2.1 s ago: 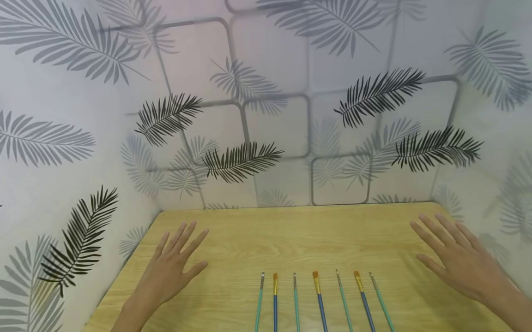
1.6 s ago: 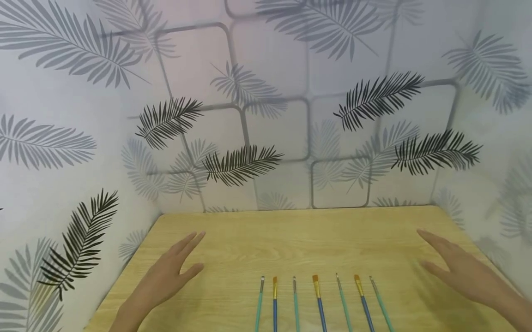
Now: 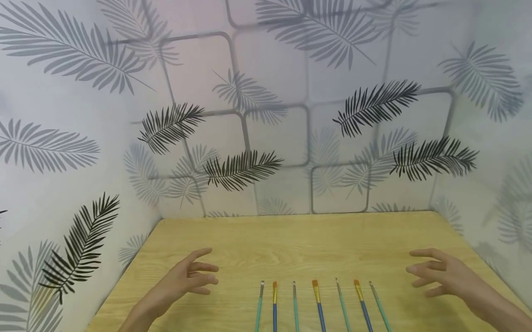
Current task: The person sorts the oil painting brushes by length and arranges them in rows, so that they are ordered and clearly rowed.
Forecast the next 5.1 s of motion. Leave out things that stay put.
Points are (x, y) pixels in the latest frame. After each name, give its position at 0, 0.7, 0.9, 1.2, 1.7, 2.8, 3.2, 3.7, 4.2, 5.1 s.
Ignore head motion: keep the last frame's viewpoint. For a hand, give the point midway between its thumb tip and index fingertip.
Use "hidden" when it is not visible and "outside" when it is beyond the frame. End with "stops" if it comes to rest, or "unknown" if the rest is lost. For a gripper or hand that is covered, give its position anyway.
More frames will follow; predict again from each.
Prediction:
left hand: (217, 254) (226, 266) (228, 268) (232, 270) (240, 272) (260, 285) (263, 287) (267, 291) (271, 296) (271, 303)
right hand: (403, 252) (398, 259) (397, 260) (394, 264) (390, 269) (371, 287) (366, 287) (363, 292) (363, 296) (359, 295)

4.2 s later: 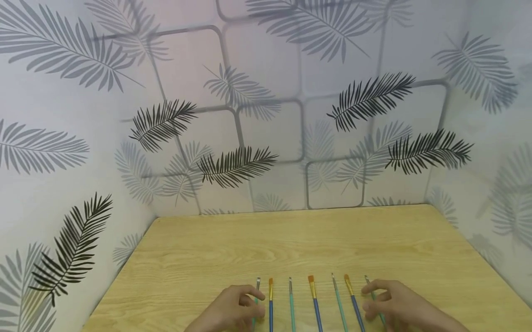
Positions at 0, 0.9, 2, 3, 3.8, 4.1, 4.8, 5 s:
left hand: (267, 293) (267, 300) (270, 299) (272, 299) (276, 299) stops
right hand: (358, 290) (354, 290) (349, 291) (346, 296) (346, 299) (347, 304) (351, 304) (352, 304)

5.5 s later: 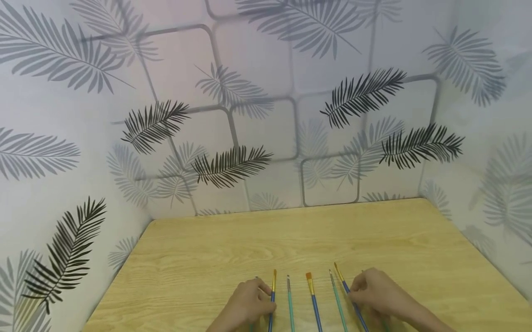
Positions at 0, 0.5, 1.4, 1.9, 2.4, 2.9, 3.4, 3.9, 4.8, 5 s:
short blue paintbrush: (272, 302) (270, 298) (269, 290) (269, 285) (268, 280) (269, 273) (268, 266) (269, 261) (270, 252) (270, 249)
short blue paintbrush: (351, 297) (349, 294) (345, 288) (339, 285) (330, 281) (321, 273) (317, 264) (310, 257) (302, 249) (301, 247)
left hand: (274, 292) (272, 286) (272, 274) (272, 268) (270, 266) (270, 259) (270, 251) (271, 248) (272, 239) (271, 237)
right hand: (343, 288) (338, 278) (335, 271) (331, 269) (322, 265) (314, 258) (312, 250) (305, 245) (299, 238) (298, 237)

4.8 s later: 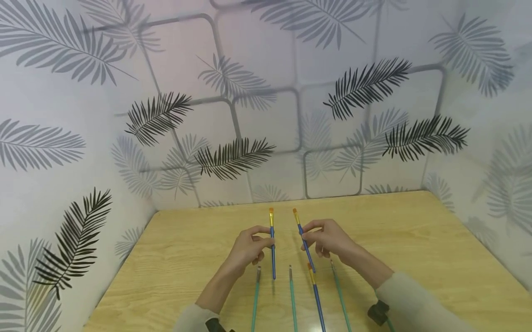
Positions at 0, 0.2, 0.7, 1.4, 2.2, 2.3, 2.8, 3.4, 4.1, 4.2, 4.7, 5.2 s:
short blue paintbrush: (304, 241) (303, 238) (295, 232) (292, 231) (288, 234) stops
right hand: (301, 230) (300, 229) (293, 223) (290, 222) (287, 224) (287, 224) (286, 228) (285, 229) (286, 231) (286, 231) (289, 226) (290, 216)

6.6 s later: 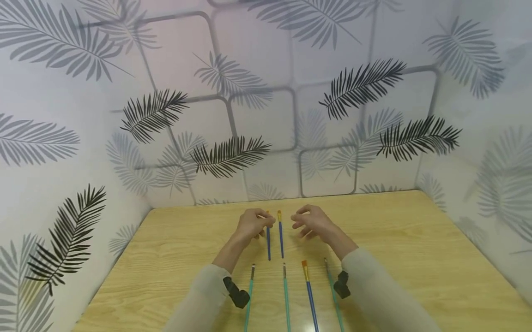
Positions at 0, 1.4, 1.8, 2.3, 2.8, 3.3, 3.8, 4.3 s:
left hand: (275, 215) (275, 221) (279, 224) (278, 230) (277, 237) (273, 244) (273, 249) (274, 255)
right hand: (294, 211) (295, 215) (297, 217) (299, 225) (303, 230) (307, 235) (308, 238) (307, 242)

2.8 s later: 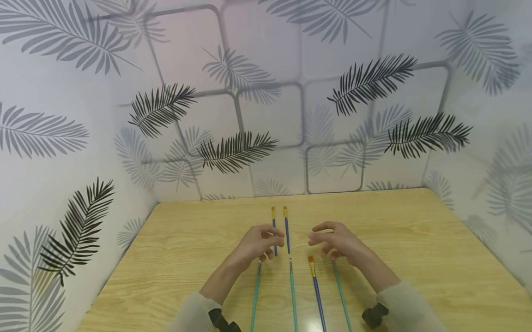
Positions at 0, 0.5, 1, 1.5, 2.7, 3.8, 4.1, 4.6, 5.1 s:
left hand: (284, 233) (280, 240) (280, 244) (281, 251) (287, 268) (288, 278) stops
right hand: (309, 226) (314, 231) (315, 234) (314, 238) (315, 249) (316, 269) (317, 270) (315, 271) (311, 277)

